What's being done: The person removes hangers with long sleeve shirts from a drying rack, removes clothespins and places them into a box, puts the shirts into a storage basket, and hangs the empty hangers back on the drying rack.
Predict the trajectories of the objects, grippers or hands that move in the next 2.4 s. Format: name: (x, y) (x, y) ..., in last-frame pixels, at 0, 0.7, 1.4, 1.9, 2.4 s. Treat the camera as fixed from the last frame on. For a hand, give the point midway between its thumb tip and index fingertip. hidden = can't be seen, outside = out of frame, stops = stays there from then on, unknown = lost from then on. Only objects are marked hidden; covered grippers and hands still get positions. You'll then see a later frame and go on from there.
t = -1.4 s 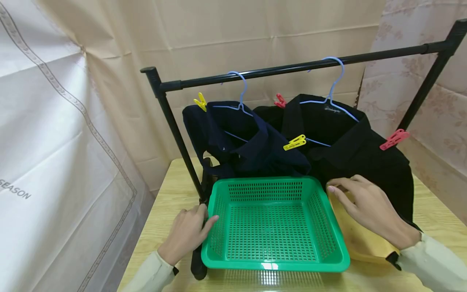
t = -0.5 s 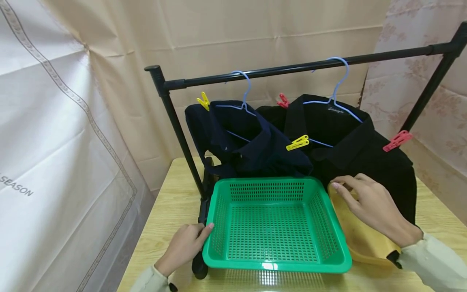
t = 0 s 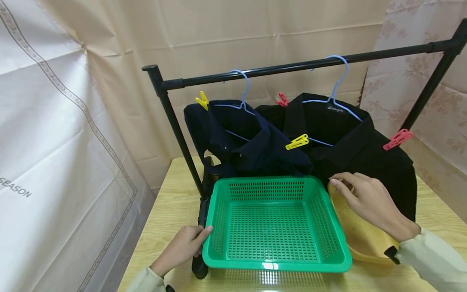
right hand: (333, 182) (321, 167) (299, 157) (298, 159) (305, 150)

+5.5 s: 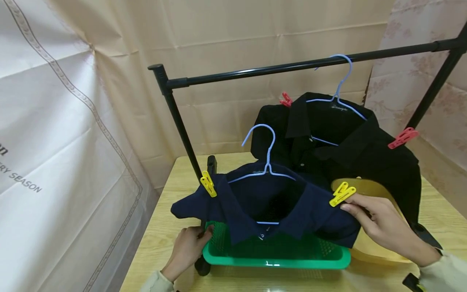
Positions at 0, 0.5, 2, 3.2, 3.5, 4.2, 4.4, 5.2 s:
navy blue shirt: (270, 209) (264, 213) (264, 210) (263, 211) stops
light blue hanger: (268, 168) (262, 183) (264, 183) (259, 188) (259, 188) (256, 186) (258, 188) (254, 189)
yellow clothespin: (342, 194) (328, 206) (328, 206) (326, 204) (325, 205) (320, 207) (320, 204) (321, 199)
yellow clothespin: (209, 184) (212, 196) (207, 204) stops
left hand: (209, 237) (212, 233) (196, 206) (203, 219) (202, 216) (202, 212) (201, 215) (200, 220)
right hand: (345, 210) (332, 220) (330, 218) (330, 216) (333, 217) (326, 201) (326, 200) (328, 196)

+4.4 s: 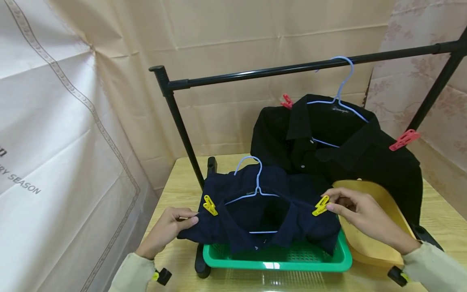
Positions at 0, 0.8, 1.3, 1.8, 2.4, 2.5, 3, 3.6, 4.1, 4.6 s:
yellow clothespin: (321, 206) (322, 201) (325, 199) (329, 196) (330, 193) (331, 193) (338, 193) (347, 196) (356, 200) (364, 203)
right hand: (327, 201) (329, 198) (333, 196) (338, 193) (339, 189) (340, 189) (346, 189) (354, 193) (364, 197) (372, 200)

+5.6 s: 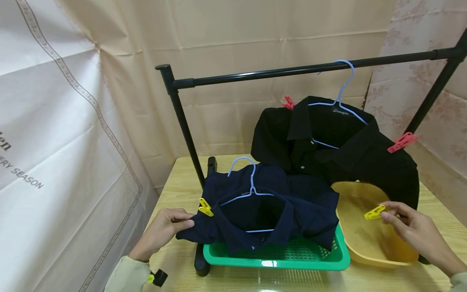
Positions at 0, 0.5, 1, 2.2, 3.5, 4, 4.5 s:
yellow clothespin: (375, 213) (370, 224) (371, 231) (377, 235) stops
right hand: (381, 208) (372, 217) (368, 227) (360, 216) (333, 206) (314, 203) (292, 204)

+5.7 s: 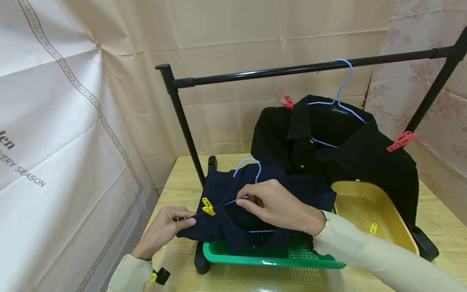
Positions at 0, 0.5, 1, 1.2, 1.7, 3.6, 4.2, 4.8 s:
light blue hanger: (257, 178) (258, 175) (258, 186) (258, 186) (258, 187) (256, 189) (256, 188) (257, 180)
right hand: (239, 204) (218, 200) (203, 201) (200, 206) (201, 203) (200, 203) (199, 199) (206, 198)

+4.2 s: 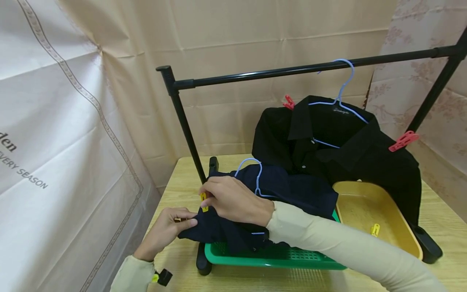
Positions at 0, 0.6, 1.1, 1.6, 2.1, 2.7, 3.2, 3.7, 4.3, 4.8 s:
navy blue shirt: (244, 229) (245, 228) (243, 225) (246, 222) (248, 219) (254, 219) (257, 217) stops
light blue hanger: (258, 189) (258, 181) (259, 171) (259, 167) (259, 166) (258, 167) (259, 172) (256, 181) (256, 191) (256, 192)
yellow clothespin: (205, 202) (210, 200) (218, 197) (222, 197) (230, 196) (239, 198) (246, 198) (255, 200) (267, 201) (280, 200)
right hand: (200, 200) (207, 199) (217, 196) (222, 196) (231, 194) (240, 197) (248, 197) (257, 197) (270, 198) (283, 196)

